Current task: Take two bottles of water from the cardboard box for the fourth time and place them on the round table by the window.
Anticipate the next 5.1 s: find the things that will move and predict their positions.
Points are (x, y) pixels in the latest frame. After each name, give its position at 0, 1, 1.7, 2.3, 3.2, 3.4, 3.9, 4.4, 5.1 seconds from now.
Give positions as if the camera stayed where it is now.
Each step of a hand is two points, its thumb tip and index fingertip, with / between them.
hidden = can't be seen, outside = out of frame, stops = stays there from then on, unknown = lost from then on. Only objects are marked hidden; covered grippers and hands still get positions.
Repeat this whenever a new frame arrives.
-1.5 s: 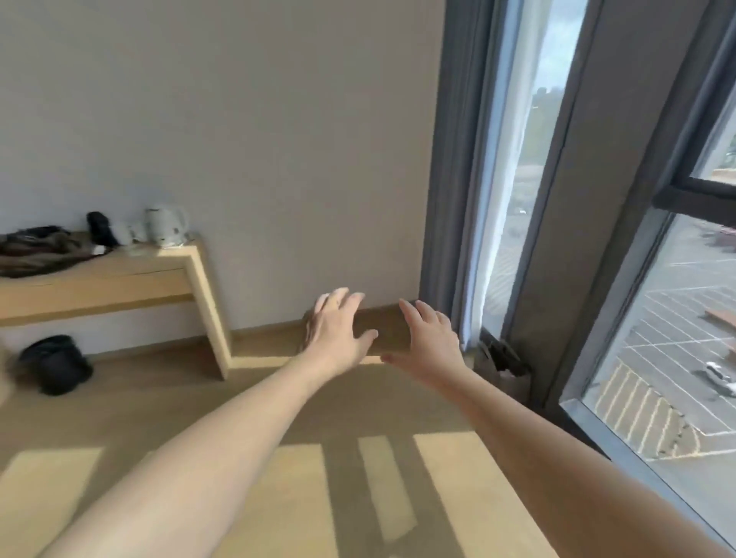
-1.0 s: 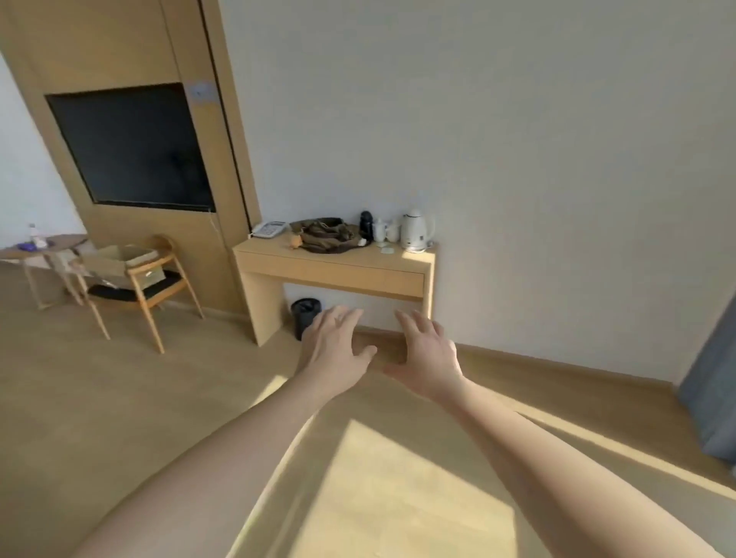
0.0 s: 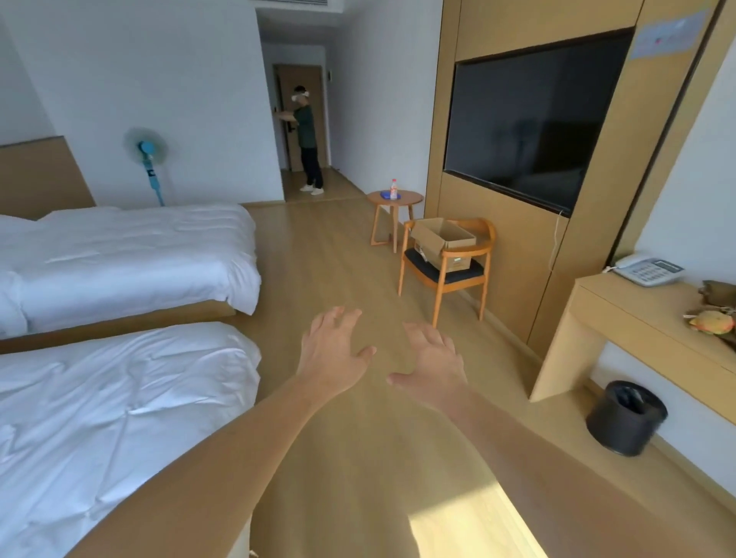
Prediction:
clear water bottle with blue cap: hidden hidden hidden hidden (428, 242) (428, 242) (426, 248) (429, 245) (447, 191)
clear water bottle with blue cap: hidden hidden hidden (446, 254) (446, 254) (446, 254) (446, 254) (443, 253) (460, 204)
left hand: (374, 347)/(357, 309) (366, 234)/(363, 221) (399, 208)/(398, 200) (417, 205)/(419, 200) (434, 227)/(437, 228) (431, 236)/(436, 236) (421, 248)/(430, 252) (421, 245)/(431, 248) (450, 197)/(451, 198)
right hand: (387, 376)/(404, 321) (371, 242)/(385, 224) (400, 215)/(411, 205) (420, 211)/(431, 207) (434, 232)/(446, 233) (434, 241)/(446, 242) (444, 256)/(450, 252) (438, 253)/(446, 254) (457, 200)/(461, 205)

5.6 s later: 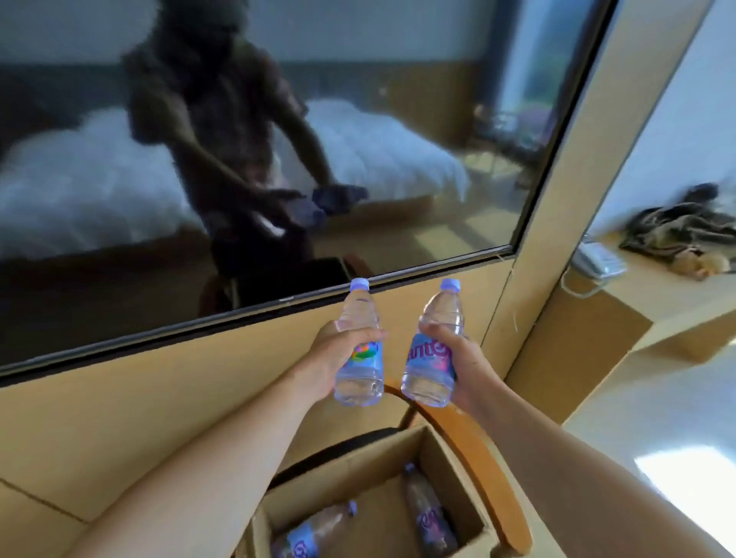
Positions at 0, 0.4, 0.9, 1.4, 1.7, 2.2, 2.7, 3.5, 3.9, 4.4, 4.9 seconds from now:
clear water bottle with blue cap: (360, 347) (570, 377) outside hidden outside outside outside outside outside outside outside
clear water bottle with blue cap: (435, 347) (681, 426) outside hidden hidden hidden hidden outside outside outside outside
left hand: (392, 338)/(374, 334) (620, 384)/(580, 352) outside unknown
right hand: (416, 332)/(421, 338) (650, 401)/(657, 399) outside unknown

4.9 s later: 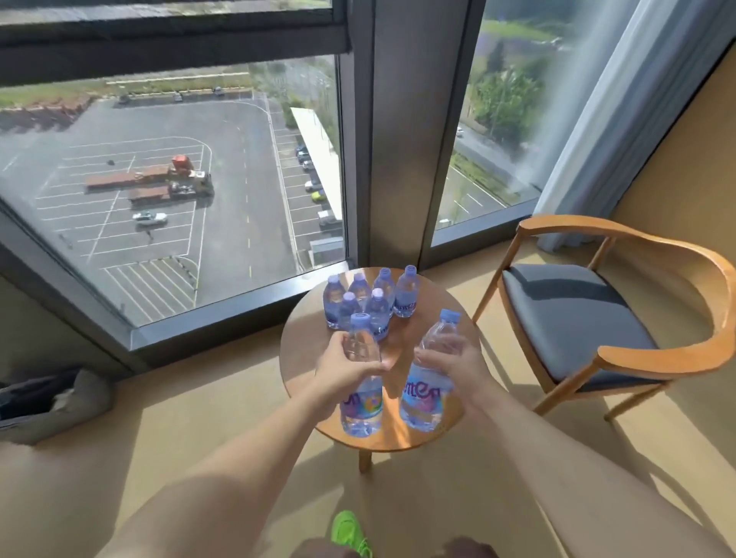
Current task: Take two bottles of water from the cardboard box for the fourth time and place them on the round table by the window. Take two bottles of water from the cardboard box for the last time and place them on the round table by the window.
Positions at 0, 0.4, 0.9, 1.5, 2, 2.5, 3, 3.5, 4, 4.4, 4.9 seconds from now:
clear water bottle with blue cap: (361, 380) (365, 356) (369, 336) (362, 335) (374, 333) (369, 327) (357, 320) (361, 327) hidden hidden hidden
clear water bottle with blue cap: (431, 374) (416, 340) (406, 306) (402, 307) (404, 306) (404, 306) (404, 306) (404, 306) hidden hidden hidden
left hand: (391, 368)/(362, 343) (383, 362)/(365, 341) (386, 344)/(361, 332) (380, 341)/(352, 332) (381, 353)/(355, 337) (342, 361)/(331, 347) (332, 356)/(325, 343) (316, 323)/(303, 313) (164, 413)/(113, 409) unknown
right hand: (415, 358)/(431, 345) (408, 347)/(414, 329) (401, 313)/(406, 295) (401, 316)/(411, 297) (367, 334)/(374, 321) (378, 327)/(374, 323) (377, 326)/(370, 318) (343, 312)/(338, 297) (210, 395)/(167, 355) unknown

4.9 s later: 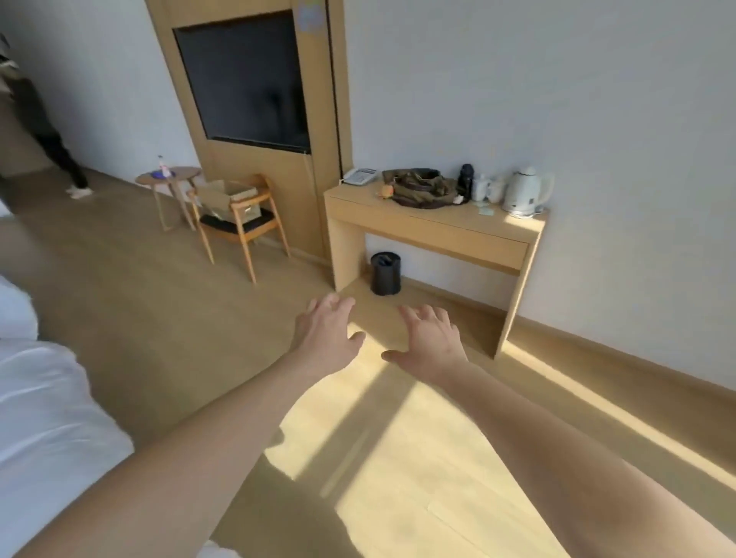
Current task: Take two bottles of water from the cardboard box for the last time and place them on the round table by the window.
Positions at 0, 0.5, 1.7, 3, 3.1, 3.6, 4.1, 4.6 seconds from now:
left hand: (362, 332)/(351, 304) (265, 266)/(247, 250) (160, 207)/(152, 200) (181, 173)/(182, 171) (185, 175)/(186, 173) (206, 182)/(208, 181) (215, 194)/(219, 194) (219, 206)/(227, 202)
right hand: (381, 352)/(400, 303) (284, 275)/(287, 247) (174, 212)/(178, 200) (188, 178)/(197, 175) (191, 179)/(201, 176) (211, 188)/(221, 189) (220, 198)/(228, 202) (233, 213)/(244, 213)

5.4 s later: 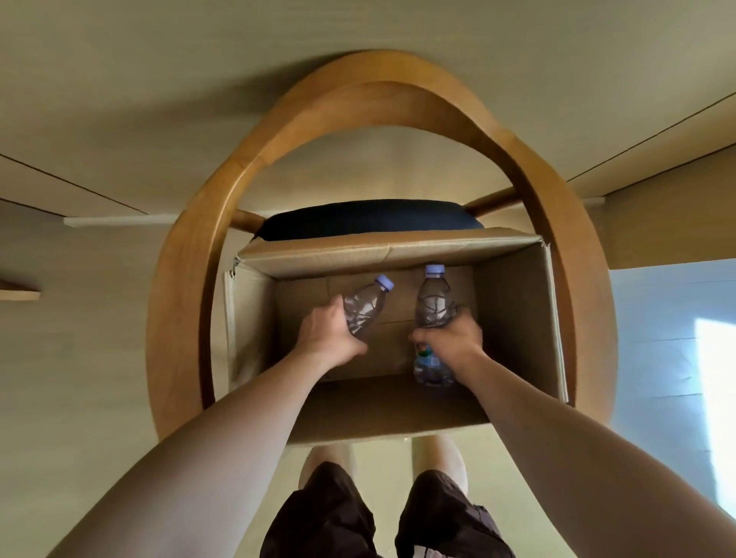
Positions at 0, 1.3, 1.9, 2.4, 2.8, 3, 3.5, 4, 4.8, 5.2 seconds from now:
clear water bottle with blue cap: (354, 313) hidden hidden hidden hidden hidden outside outside outside outside
clear water bottle with blue cap: (434, 327) hidden hidden hidden hidden hidden hidden hidden outside outside

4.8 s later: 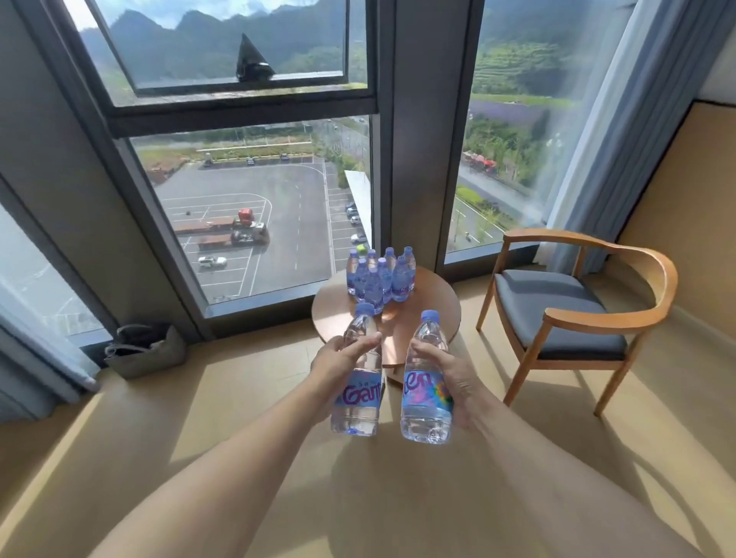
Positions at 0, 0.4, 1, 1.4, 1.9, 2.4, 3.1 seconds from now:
clear water bottle with blue cap: (359, 375) (361, 311) (365, 286) (380, 288) (383, 296) (383, 291) (386, 290)
clear water bottle with blue cap: (427, 381) (408, 307) (397, 282) (399, 282) (394, 284) stops
left hand: (382, 334)/(363, 338) (378, 291)/(363, 296) (372, 289)/(369, 278) (384, 290)/(382, 283) stops
right hand: (406, 347)/(410, 355) (397, 277)/(399, 290) (390, 287)/(397, 277) (396, 287)/(397, 277) (393, 286)/(392, 279) (390, 284)/(392, 276) (392, 280)/(393, 273)

